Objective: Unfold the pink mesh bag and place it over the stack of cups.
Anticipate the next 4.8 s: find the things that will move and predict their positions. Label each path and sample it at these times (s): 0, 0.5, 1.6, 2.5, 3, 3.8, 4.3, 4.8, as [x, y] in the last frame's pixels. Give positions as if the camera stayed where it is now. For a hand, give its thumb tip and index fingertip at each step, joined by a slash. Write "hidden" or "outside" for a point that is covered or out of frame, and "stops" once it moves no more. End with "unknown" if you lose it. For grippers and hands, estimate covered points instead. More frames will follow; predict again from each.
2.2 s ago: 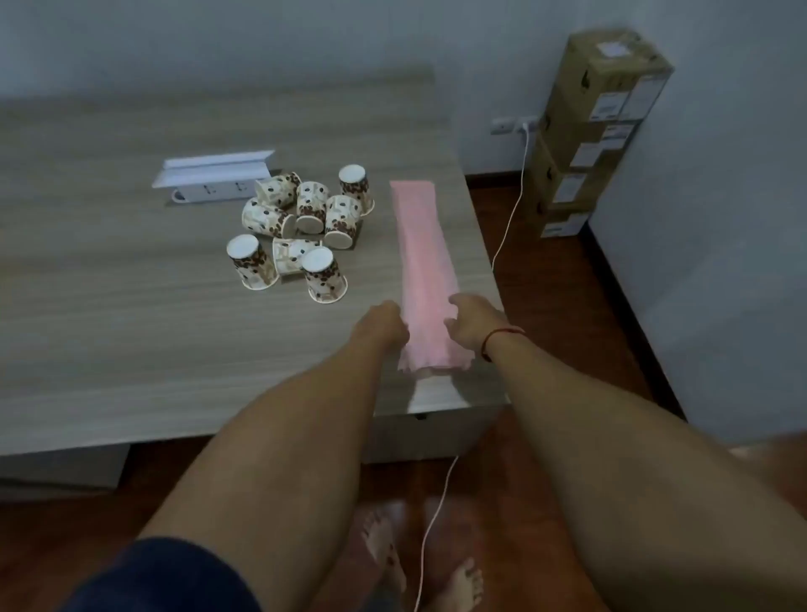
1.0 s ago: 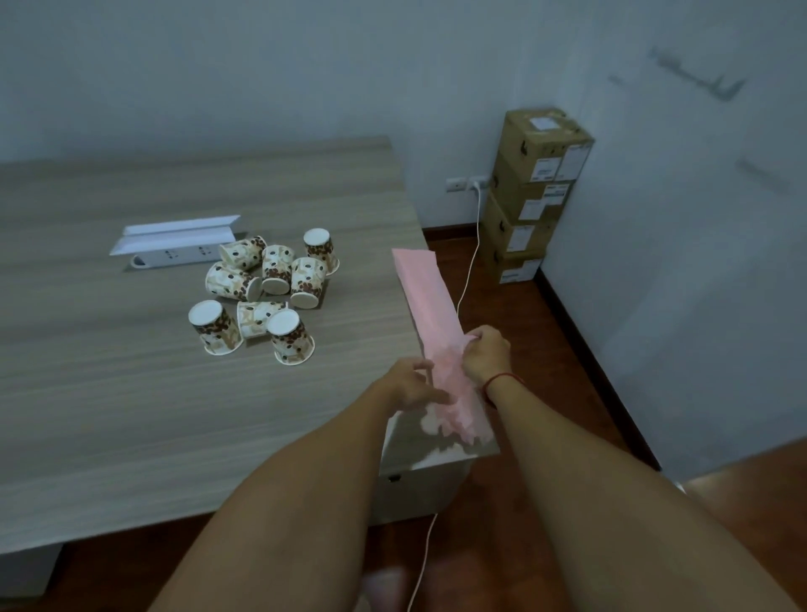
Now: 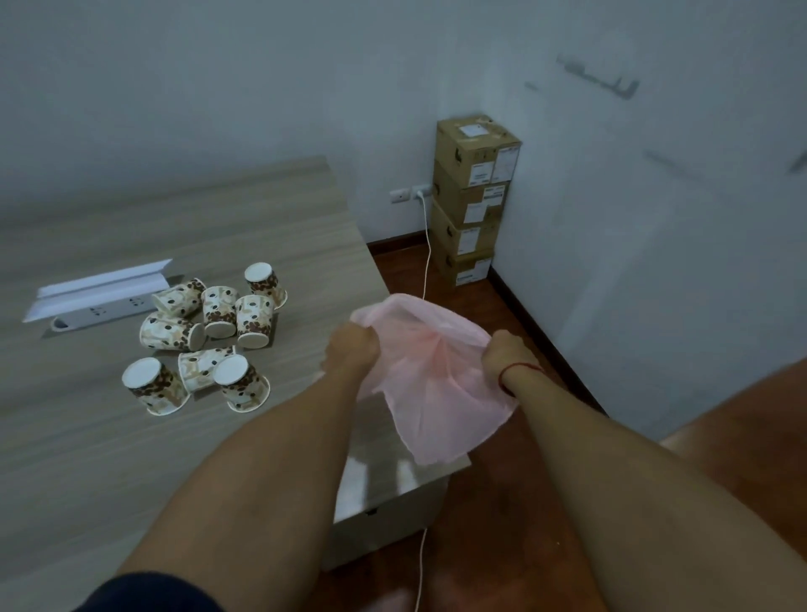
pink mesh bag: [431, 372] [486, 259] [492, 397] [434, 368] [399, 351] [340, 295] [340, 296] [334, 288]
patterned paper cup: [265, 285] [265, 285] [265, 285] [265, 285] [265, 285] [269, 284] [271, 284] [283, 234]
left hand: [363, 328]/[356, 339] [441, 238]/[428, 207] [424, 328]/[416, 323] [427, 398]/[412, 330] [394, 346]/[384, 318] [283, 257]/[279, 244] [273, 268]/[270, 253] [273, 210]/[270, 219]
right hand: [491, 347]/[494, 348] [551, 269]/[542, 241] [540, 361]/[554, 357] [472, 343]/[496, 354] [461, 302]/[474, 320] [363, 248]/[374, 260] [354, 249]/[369, 265] [350, 237]/[358, 255]

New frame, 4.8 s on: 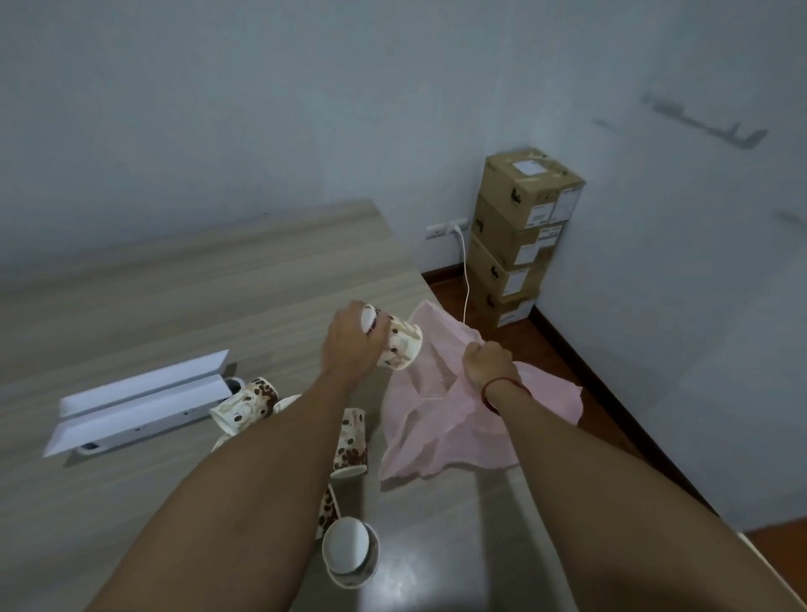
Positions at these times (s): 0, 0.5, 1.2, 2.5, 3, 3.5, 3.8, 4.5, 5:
pink mesh bag: [454, 404] [480, 410] [457, 427] [477, 424] [473, 429] [434, 421] [452, 430] [446, 433] [480, 459]
patterned paper cup: [392, 339] [457, 370] hidden hidden hidden hidden hidden hidden hidden
patterned paper cup: [349, 443] [349, 443] [349, 443] [443, 386] hidden hidden hidden hidden hidden
patterned paper cup: [286, 404] [286, 404] [286, 404] [286, 404] [286, 404] [286, 404] [314, 435] [389, 394] [421, 455]
left hand: [384, 313]/[372, 317] [466, 374]/[439, 374] [370, 394]/[363, 387] [432, 380]/[428, 385] [420, 405]/[415, 398] [328, 396]/[316, 380] [321, 407]/[310, 381] [362, 365]/[365, 362] [419, 444]/[425, 429]
right hand: [476, 341]/[477, 356] [499, 337]/[494, 350] [470, 361]/[469, 373] [487, 350]/[479, 366] [472, 360]/[466, 379] [425, 372]/[421, 390] [429, 389]/[429, 409] [438, 381]/[439, 403] [461, 411]/[458, 437]

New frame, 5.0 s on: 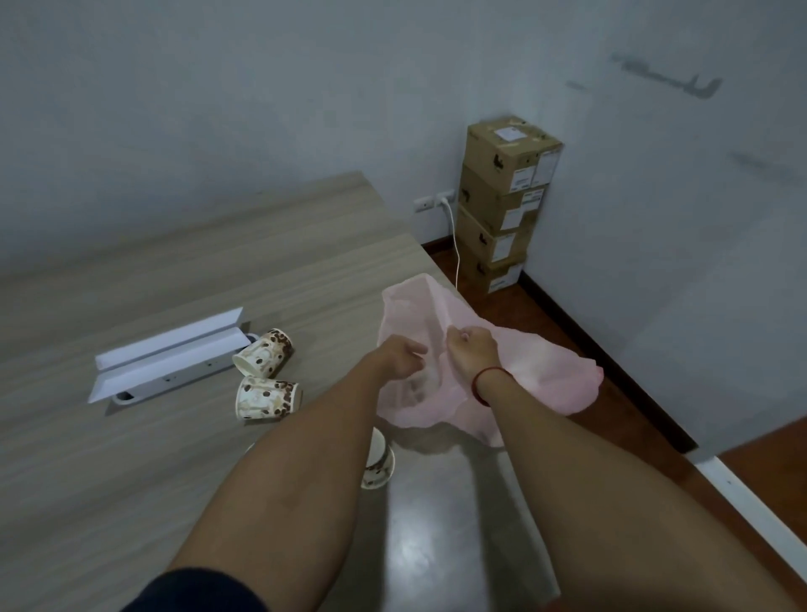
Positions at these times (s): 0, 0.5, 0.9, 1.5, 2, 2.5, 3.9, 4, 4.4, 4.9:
pink mesh bag: [473, 366] [470, 388] [479, 407] [490, 412] [509, 443] [483, 435] [489, 424] [490, 425] [467, 431] [437, 442]
patterned paper cup: [377, 458] [377, 458] [376, 466] [407, 412] [417, 439] [427, 465] hidden hidden hidden hidden
patterned paper cup: [330, 441] [330, 441] [330, 441] [330, 441] [330, 441] [343, 446] [429, 421] [427, 432] [391, 430] [391, 430]
patterned paper cup: hidden [268, 468] [268, 468] [268, 468] [268, 468] [268, 468] [268, 468] [268, 468] [268, 468] [281, 481]
left hand: [420, 363]/[425, 354] [387, 389]/[375, 390] [379, 468]/[371, 423] [406, 392]/[370, 386] [460, 451]/[442, 437] [353, 453]/[333, 433] [448, 382]/[456, 408] [458, 406]/[461, 421] [351, 389]/[355, 399] [285, 465]/[260, 446]
right hand: [455, 330]/[454, 349] [449, 360]/[448, 381] [454, 408]/[454, 431] [471, 393]/[464, 406] [485, 381]/[477, 403] [437, 383]/[442, 414] [457, 358]/[462, 382] [459, 360]/[468, 384] [425, 372]/[433, 398] [387, 402]/[397, 428]

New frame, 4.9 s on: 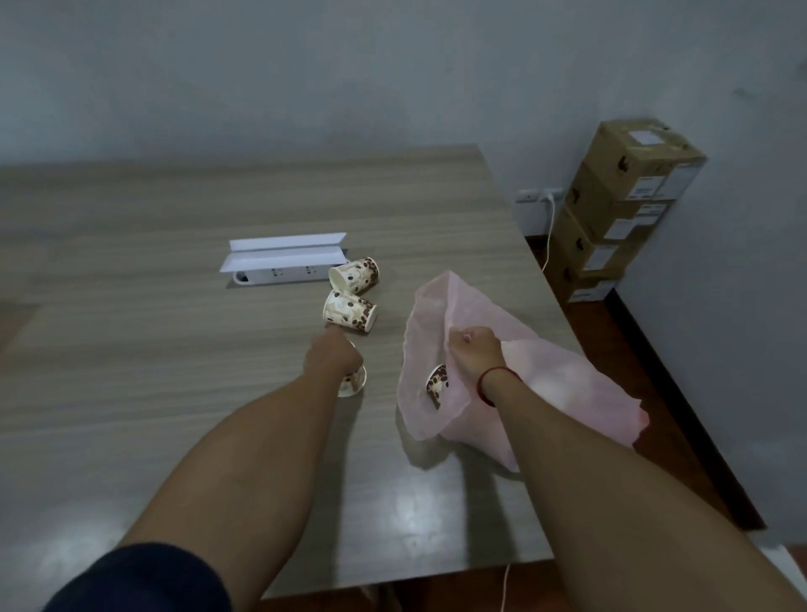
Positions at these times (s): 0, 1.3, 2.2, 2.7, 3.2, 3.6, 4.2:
pink mesh bag: [492, 376] [484, 368] [471, 351] [518, 376] [528, 387] [500, 360] [506, 362]
patterned paper cup: [349, 312] [339, 308] [384, 304] [474, 337] [479, 362] hidden hidden
left hand: [355, 360]/[338, 341] [378, 300]/[379, 303] [361, 283]/[359, 287] [482, 335]/[487, 340] [485, 355]/[484, 353] [397, 289]/[387, 284] [371, 295]/[348, 268]
right hand: [457, 331]/[461, 351] [465, 307]/[459, 327] [460, 304]/[456, 323] [510, 311]/[506, 324] [519, 318]/[512, 332] [486, 293]/[485, 313] [493, 309]/[495, 320]

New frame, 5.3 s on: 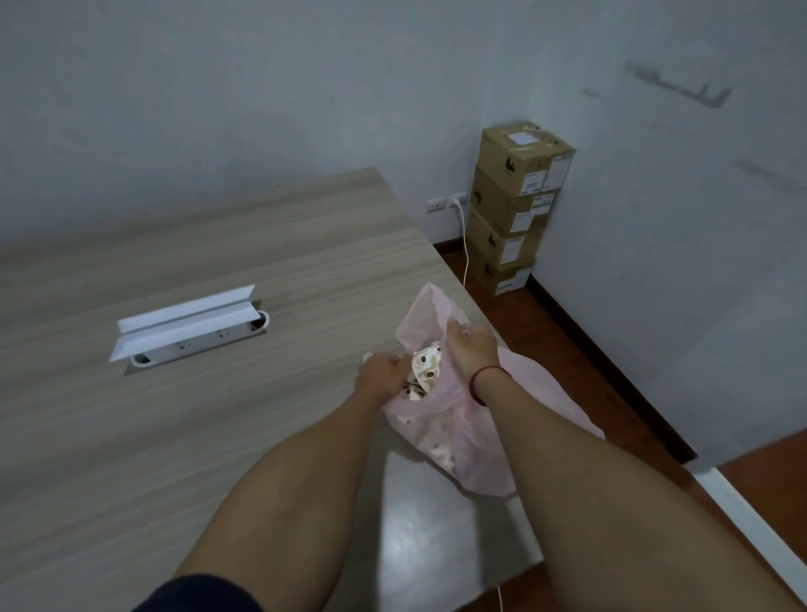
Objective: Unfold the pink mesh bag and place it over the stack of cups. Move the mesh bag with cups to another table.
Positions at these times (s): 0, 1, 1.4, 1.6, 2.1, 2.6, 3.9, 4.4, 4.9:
pink mesh bag: [469, 404] [437, 356] [411, 313] [413, 320] [458, 361] [469, 398] [686, 375] outside hidden
left hand: [408, 355]/[404, 378] [383, 275]/[368, 268] [296, 207]/[300, 227] [288, 243]/[278, 250] [425, 321]/[379, 287] [402, 321]/[356, 303] [684, 256]/[664, 256] outside unknown
right hand: [457, 321]/[453, 346] [456, 281]/[469, 284] [517, 214]/[510, 217] [520, 231]/[523, 235] [477, 252]/[465, 255] [521, 342]/[525, 332] outside/[795, 354] outside unknown

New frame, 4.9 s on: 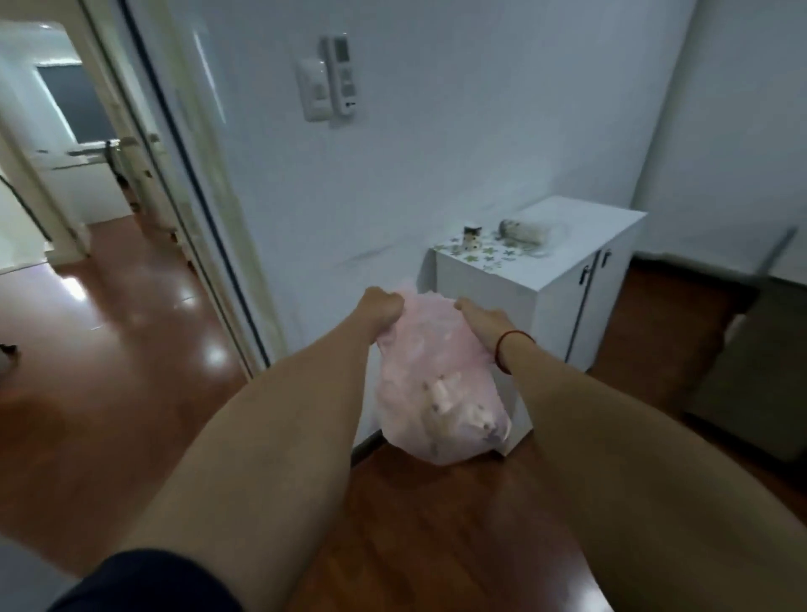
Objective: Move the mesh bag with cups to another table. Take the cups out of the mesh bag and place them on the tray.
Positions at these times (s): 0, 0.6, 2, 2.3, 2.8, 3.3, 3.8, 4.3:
pink mesh bag: [436, 379] [696, 321] outside outside outside outside outside outside
left hand: [402, 305]/[392, 312] [679, 253]/[669, 261] outside outside outside outside outside outside
right hand: [454, 299]/[467, 317] [771, 270]/[762, 287] outside outside outside outside outside outside

